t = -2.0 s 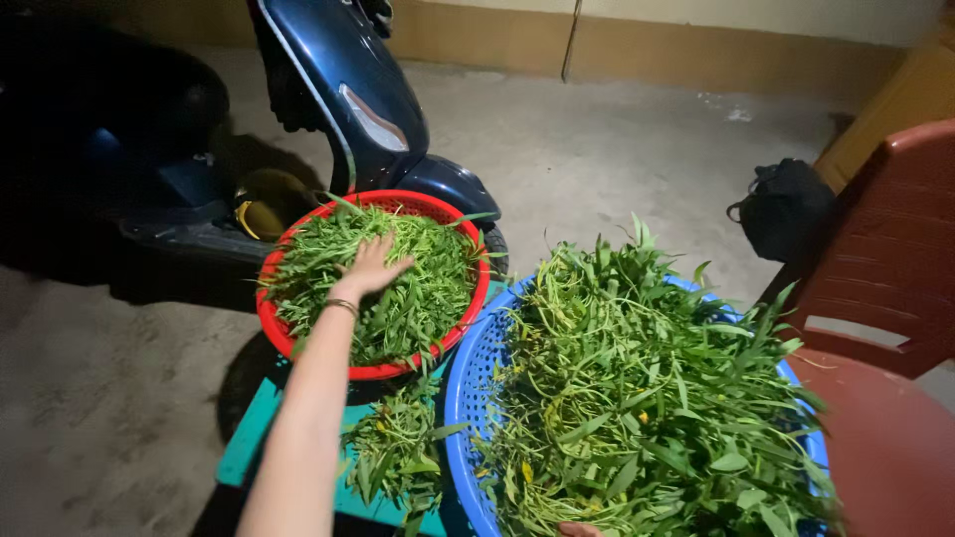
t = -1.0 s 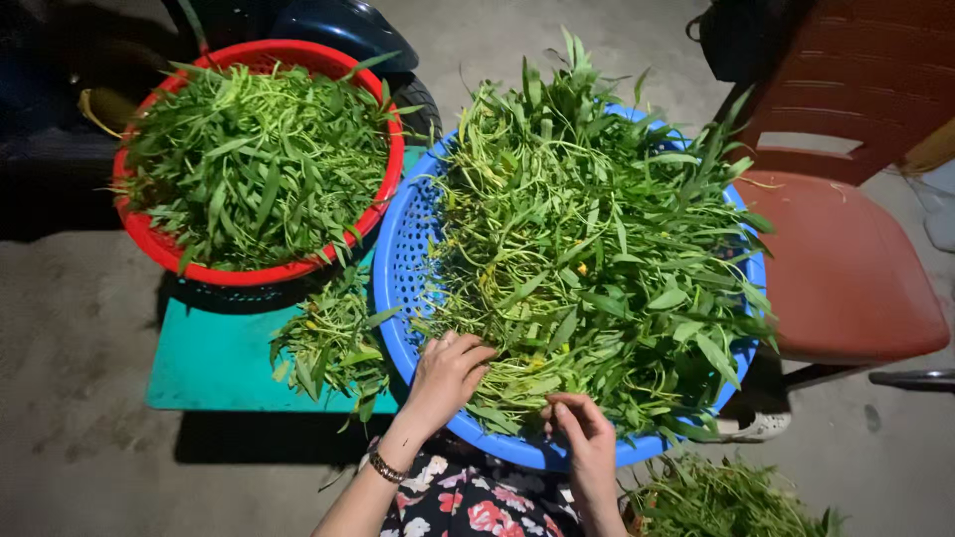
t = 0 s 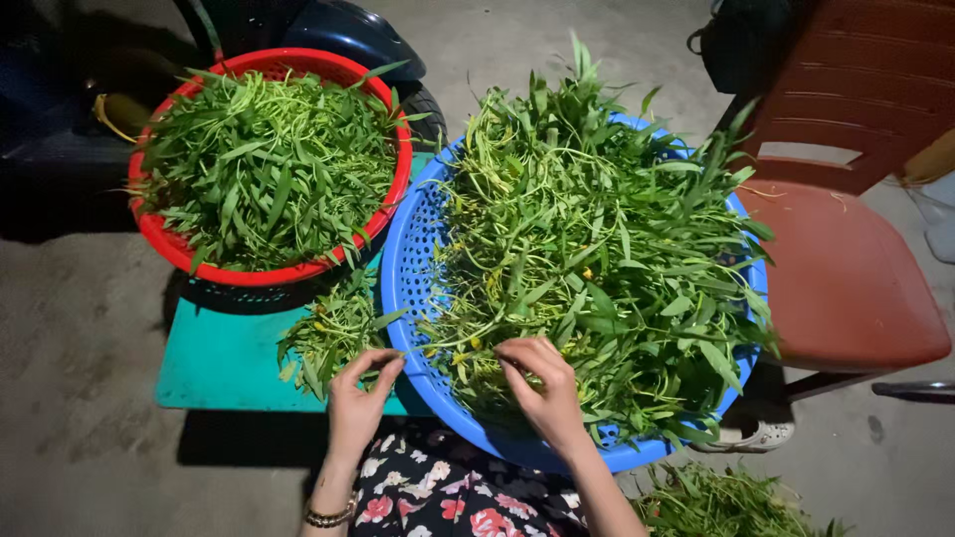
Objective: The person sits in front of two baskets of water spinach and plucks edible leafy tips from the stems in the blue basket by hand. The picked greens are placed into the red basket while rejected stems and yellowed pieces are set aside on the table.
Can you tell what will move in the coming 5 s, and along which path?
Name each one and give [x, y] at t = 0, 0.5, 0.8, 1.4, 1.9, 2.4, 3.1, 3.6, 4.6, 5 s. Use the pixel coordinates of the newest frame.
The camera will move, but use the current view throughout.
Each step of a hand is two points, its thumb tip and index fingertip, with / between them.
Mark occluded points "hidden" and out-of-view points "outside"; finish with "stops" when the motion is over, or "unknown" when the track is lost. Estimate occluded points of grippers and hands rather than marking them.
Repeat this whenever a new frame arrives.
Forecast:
bunch of water spinach tips: hidden hidden hidden hidden hidden [519, 358] [567, 361] [611, 379] [572, 413] [554, 399]
left hand: [398, 364]/[396, 358] [429, 373]/[417, 352] [479, 351]/[471, 337] [352, 320]/[349, 309] [444, 349]/[442, 330] [462, 375]/[459, 369] [339, 308]/[325, 278] [349, 322]/[345, 275] [476, 385]/[473, 376] [477, 394]/[474, 385]
right hand: [507, 368]/[504, 353] [495, 372]/[488, 342] [494, 362]/[489, 335] [511, 374]/[496, 339] [517, 360]/[513, 345] [496, 377]/[489, 352] [604, 321]/[593, 318] [634, 370]/[621, 365] [546, 419]/[545, 401] [528, 392]/[525, 374]

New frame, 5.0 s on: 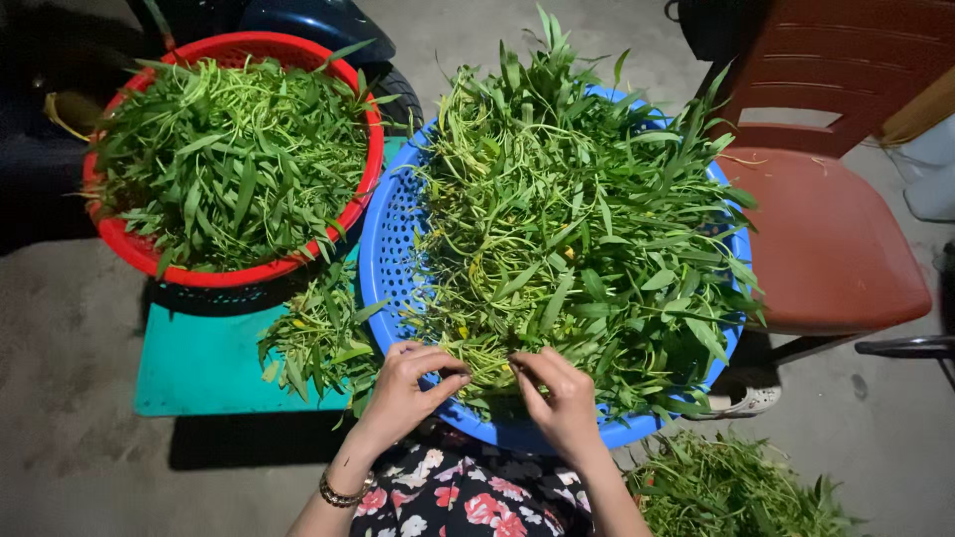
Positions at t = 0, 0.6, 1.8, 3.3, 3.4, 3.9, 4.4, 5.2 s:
bunch of water spinach tips: [545, 380] [531, 387] [557, 394] [589, 428] [582, 419] [564, 421] [533, 347] [616, 324]
left hand: [467, 381]/[463, 372] [474, 386]/[470, 380] [453, 371]/[448, 366] [465, 259]/[460, 257] [463, 274]/[455, 261] [466, 280]/[458, 284] [453, 311]/[448, 319] [367, 332]/[368, 328]
right hand: [518, 375]/[514, 357] [495, 395]/[492, 378] [524, 397]/[527, 373] [608, 381]/[596, 385] [587, 375]/[576, 378] [548, 388]/[546, 386] [492, 345]/[483, 313] [641, 330]/[637, 328]

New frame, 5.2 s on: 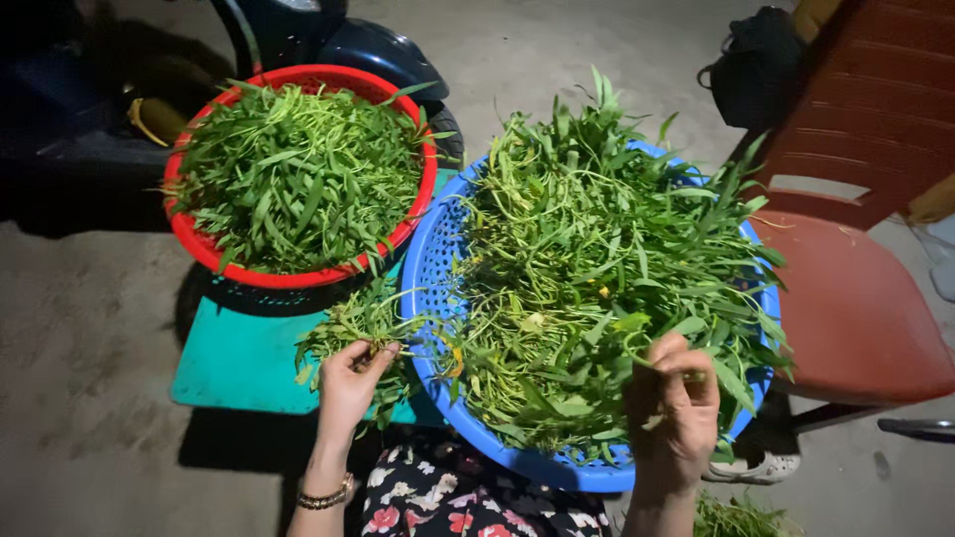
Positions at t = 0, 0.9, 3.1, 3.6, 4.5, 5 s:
bunch of water spinach tips: [645, 365] [488, 368] [506, 385] [495, 385] [511, 401] [533, 385]
water spinach stem with yellowed leaf: [433, 346] [423, 346] [459, 374] [455, 369] [457, 365] hidden
left hand: [393, 349]/[394, 344] [423, 364]/[418, 361] unknown
right hand: [669, 374]/[666, 371] [436, 356]/[427, 336] [472, 355]/[471, 348] [470, 359]/[466, 352] [474, 375]/[470, 363] [528, 331]/[521, 327]

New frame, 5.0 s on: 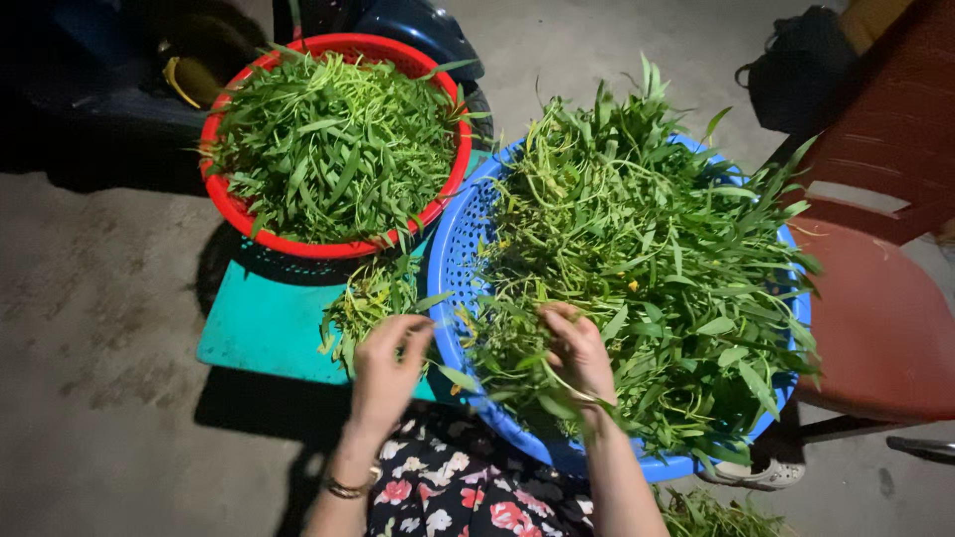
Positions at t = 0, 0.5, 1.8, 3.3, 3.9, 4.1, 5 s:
bunch of water spinach tips: [549, 373] [565, 382] [661, 392] [548, 418] [569, 393] [569, 387] [562, 380]
left hand: [425, 330]/[425, 320] [539, 351]/[526, 338] [488, 312]/[487, 302] [481, 361]/[486, 352] [502, 348]/[500, 329] [553, 321]/[555, 286] [486, 312]/[479, 290]
right hand: [549, 319]/[541, 315] [558, 324]/[552, 318] [708, 335]/[692, 334] [559, 371]/[547, 366] [583, 332]/[585, 331] [574, 333]/[574, 333] [579, 313]/[571, 312]

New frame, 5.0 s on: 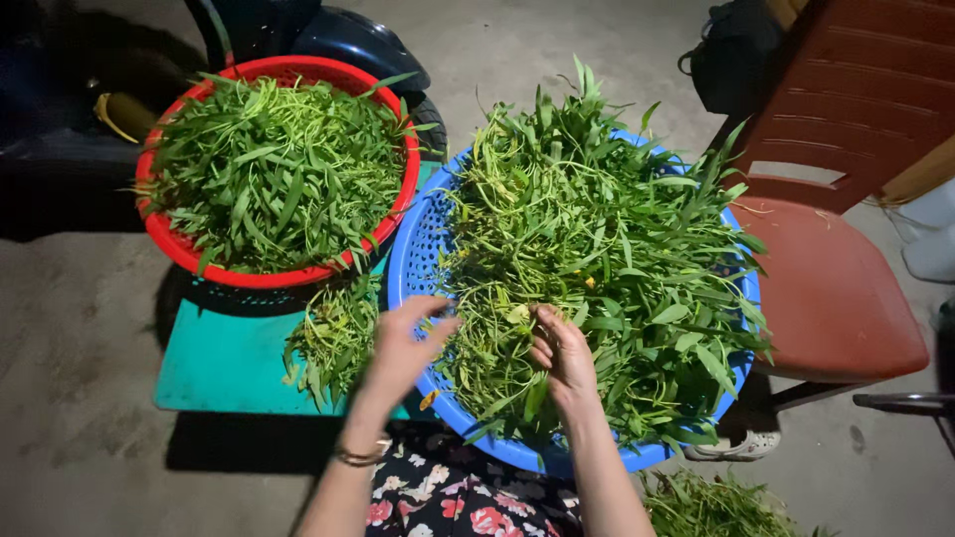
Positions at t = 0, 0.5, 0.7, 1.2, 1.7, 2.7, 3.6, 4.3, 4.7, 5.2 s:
bunch of water spinach tips: [537, 380] [526, 382] [545, 377] [545, 380] [578, 364] [548, 364] [559, 374] [521, 346] [497, 355] [459, 329]
left hand: [453, 323]/[444, 301] [487, 329]/[489, 326] [397, 315]/[393, 301] [463, 340]/[484, 318] [486, 332]/[504, 317] [412, 331]/[418, 320] [413, 326]/[411, 321] [533, 356]/[505, 296] [491, 337]/[506, 321] [448, 316]/[465, 304]
right hand: [547, 312]/[539, 311] [555, 318]/[547, 317] [578, 316]/[567, 314] [573, 318]/[556, 315] [590, 320]/[568, 316] [540, 328]/[535, 328] [594, 318]/[582, 316] [554, 303]/[531, 292] [597, 299]/[551, 272] [527, 323]/[531, 302]

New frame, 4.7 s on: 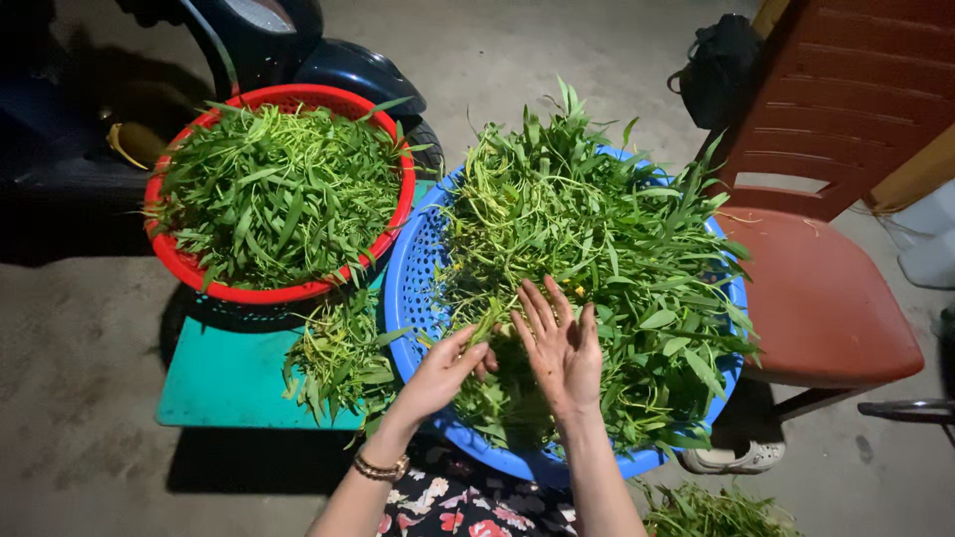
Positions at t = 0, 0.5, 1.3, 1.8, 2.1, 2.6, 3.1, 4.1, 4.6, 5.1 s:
bunch of water spinach tips: [492, 365] [454, 341] [292, 162] [276, 164] stops
thin water spinach sprig: hidden hidden hidden hidden [476, 376] [448, 328] [340, 326] hidden hidden hidden
long leafy water spinach stem: hidden hidden hidden hidden hidden hidden hidden [513, 360] [483, 326] [498, 373]
left hand: [486, 348]/[501, 332] [443, 328]/[460, 316] [353, 185]/[301, 113] [457, 365]/[466, 351] [463, 393]/[472, 379] [410, 363]/[415, 347] [335, 350]/[320, 318] [448, 362]/[448, 352] [381, 330]/[377, 320] [435, 370]/[436, 364]
right hand: [589, 307]/[544, 283] [522, 334]/[526, 313] [505, 343]/[526, 299] [573, 377]/[567, 367] [582, 426]/[575, 416] [563, 433]/[559, 423] [576, 437]/[570, 425] [574, 452]/[571, 430] [535, 410]/[540, 373] [567, 415]/[564, 390]

